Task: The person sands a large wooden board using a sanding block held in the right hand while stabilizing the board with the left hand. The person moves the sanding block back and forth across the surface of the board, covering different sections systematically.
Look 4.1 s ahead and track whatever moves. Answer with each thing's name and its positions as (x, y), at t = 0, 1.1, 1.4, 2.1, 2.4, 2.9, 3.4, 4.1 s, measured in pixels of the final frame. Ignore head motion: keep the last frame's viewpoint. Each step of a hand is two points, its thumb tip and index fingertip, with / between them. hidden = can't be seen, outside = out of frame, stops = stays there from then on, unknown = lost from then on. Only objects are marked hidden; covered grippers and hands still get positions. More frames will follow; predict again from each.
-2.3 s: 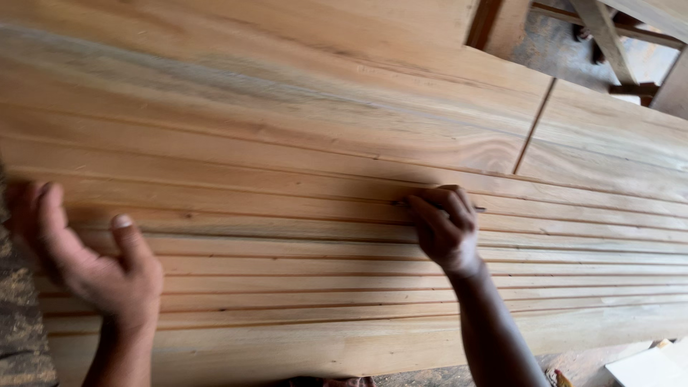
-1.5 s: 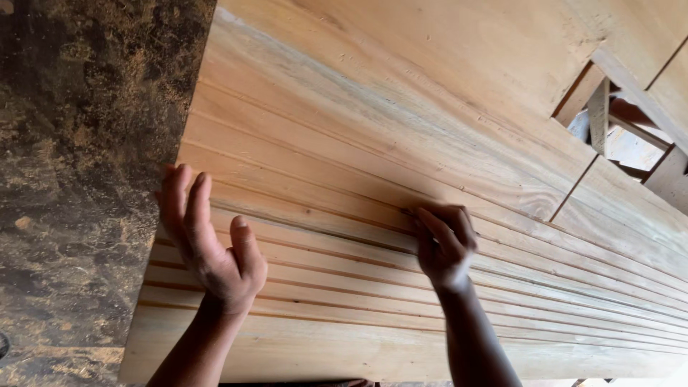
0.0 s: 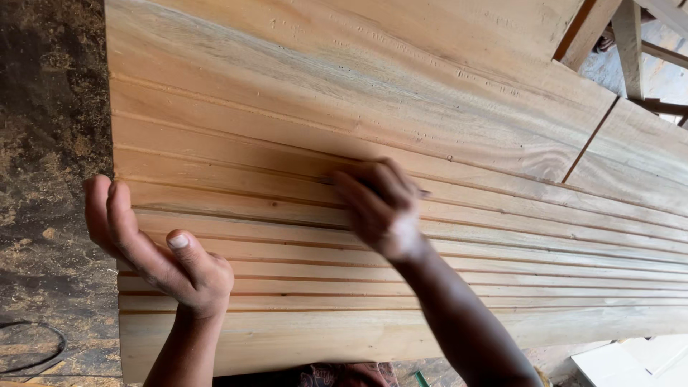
thin reddish-brown sanding block: (378, 187) (222, 150) (427, 190) (540, 208) (474, 192) (497, 200) (498, 199) (573, 202)
left hand: (174, 238)/(123, 188) (170, 228)/(117, 178) (176, 222)/(131, 172) (219, 208)/(183, 183) (440, 227)/(421, 183) (486, 216)/(473, 181) (482, 214)/(469, 179) (484, 208)/(471, 171)
right hand: (346, 193)/(342, 182) (187, 189)/(161, 146) (389, 188)/(387, 183) (489, 201)/(498, 202) (452, 214)/(456, 191) (477, 223)/(480, 208) (478, 221)/(484, 204) (544, 203)/(553, 198)

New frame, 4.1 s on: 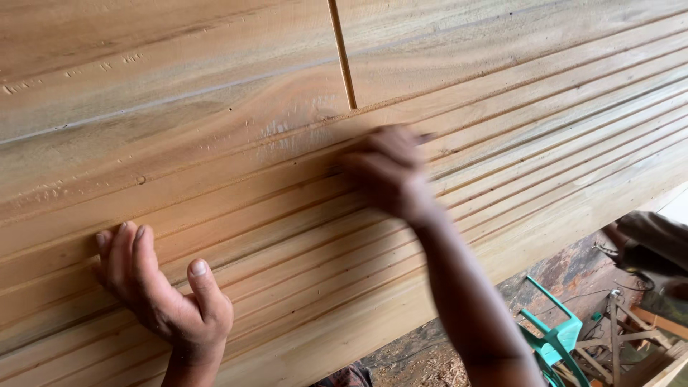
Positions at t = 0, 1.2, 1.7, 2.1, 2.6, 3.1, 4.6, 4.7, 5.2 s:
thin reddish-brown sanding block: (382, 153) (493, 99) (309, 182) (312, 206) (398, 199) (518, 174) (531, 130) (616, 120) (613, 116)
left hand: (197, 261)/(144, 230) (188, 255)/(131, 222) (193, 264)/(150, 235) (198, 276)/(166, 262) (400, 272)/(358, 257) (456, 234)/(431, 217) unknown
right hand: (348, 171)/(348, 164) (449, 115)/(456, 116) (258, 207)/(268, 199) (267, 225)/(276, 218) (374, 232)/(361, 208) (481, 204)/(483, 194) (510, 159)/(510, 142) (572, 126)/(578, 125) (581, 136)/(587, 127)

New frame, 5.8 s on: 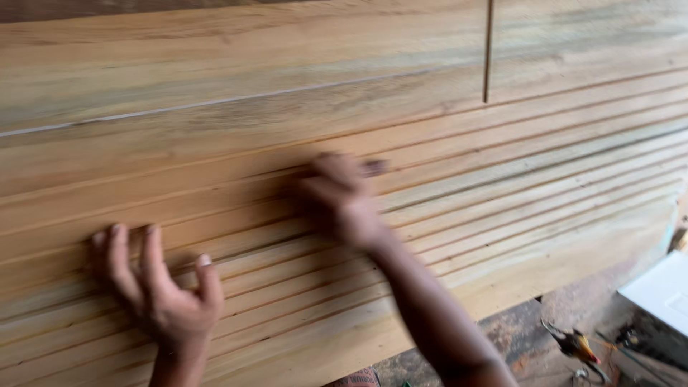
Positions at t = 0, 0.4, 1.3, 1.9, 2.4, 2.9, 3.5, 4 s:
thin reddish-brown sanding block: (342, 176) (335, 169) (282, 176) (369, 162) (375, 168) (632, 145) (493, 180) (643, 165)
left hand: (199, 252)/(152, 222) (180, 252)/(141, 224) (195, 231)/(163, 203) (315, 226)/(287, 196) (315, 222)/(286, 193) (318, 223)/(295, 192) (338, 228)/(320, 197) (485, 230)/(479, 201)
right hand: (313, 203)/(304, 186) (304, 179)/(302, 179) (265, 200)/(264, 187) (351, 192)/(347, 177) (358, 186)/(351, 169) (594, 133)/(601, 138) (458, 191)/(462, 182) (606, 164)/(612, 164)

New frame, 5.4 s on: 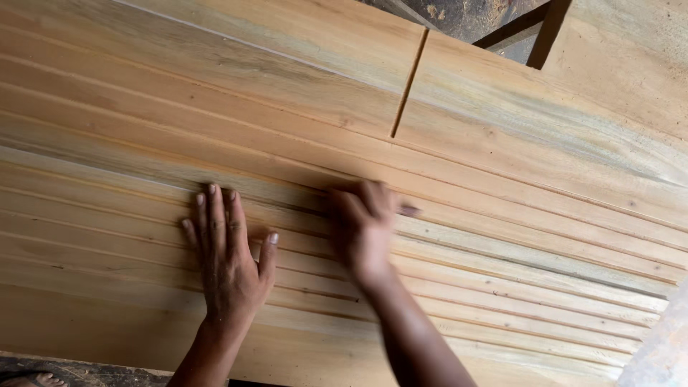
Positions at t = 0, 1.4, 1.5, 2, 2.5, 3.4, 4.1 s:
thin reddish-brown sanding block: (374, 202) (445, 186) (413, 188) (404, 179) (391, 241) (293, 191) (277, 222)
left hand: (273, 233)/(229, 192) (233, 177)/(196, 147) (235, 181)/(200, 149) (204, 199)/(171, 164) (134, 236)/(86, 202) (102, 210)/(61, 185) (113, 248)/(73, 224)
right hand: (331, 208)/(331, 197) (407, 197)/(414, 184) (387, 206)/(389, 190) (372, 184)/(372, 177) (369, 225)/(368, 225) (262, 190)/(261, 188) (253, 220)/(251, 223)

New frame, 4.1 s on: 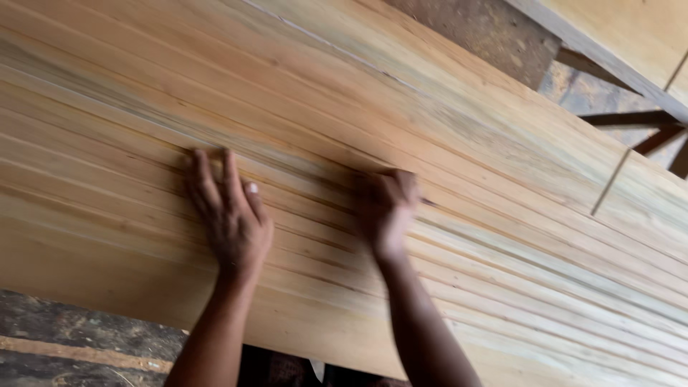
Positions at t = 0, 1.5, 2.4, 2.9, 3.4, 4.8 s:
thin reddish-brown sanding block: (393, 188) (127, 49) (336, 172) outside outside outside
left hand: (249, 181)/(222, 151) (70, 92)/(30, 62) (75, 108)/(39, 80) outside outside outside
right hand: (368, 183)/(369, 185) (98, 65)/(91, 26) (314, 176)/(309, 164) outside outside outside

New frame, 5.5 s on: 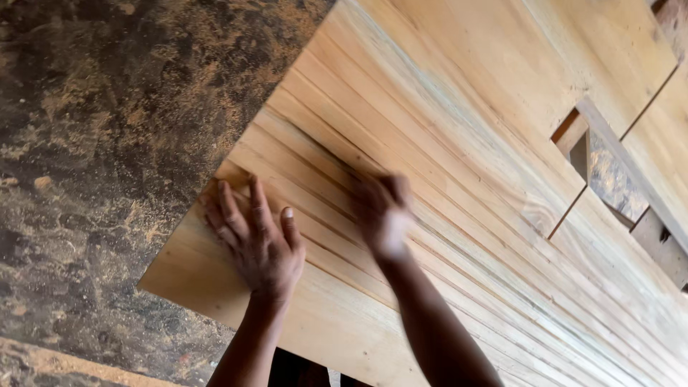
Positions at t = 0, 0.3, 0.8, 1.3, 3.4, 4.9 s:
thin reddish-brown sanding block: (383, 193) (370, 167) (420, 193) (577, 297) (522, 277) (630, 329)
left hand: (284, 208)/(248, 179) (279, 200)/(238, 169) (294, 205)/(251, 191) unknown
right hand: (357, 188)/(359, 173) (341, 169)/(344, 143) (404, 211)/(407, 187) (542, 297)/(552, 280) (517, 292)/(518, 276) (613, 328)/(617, 320)

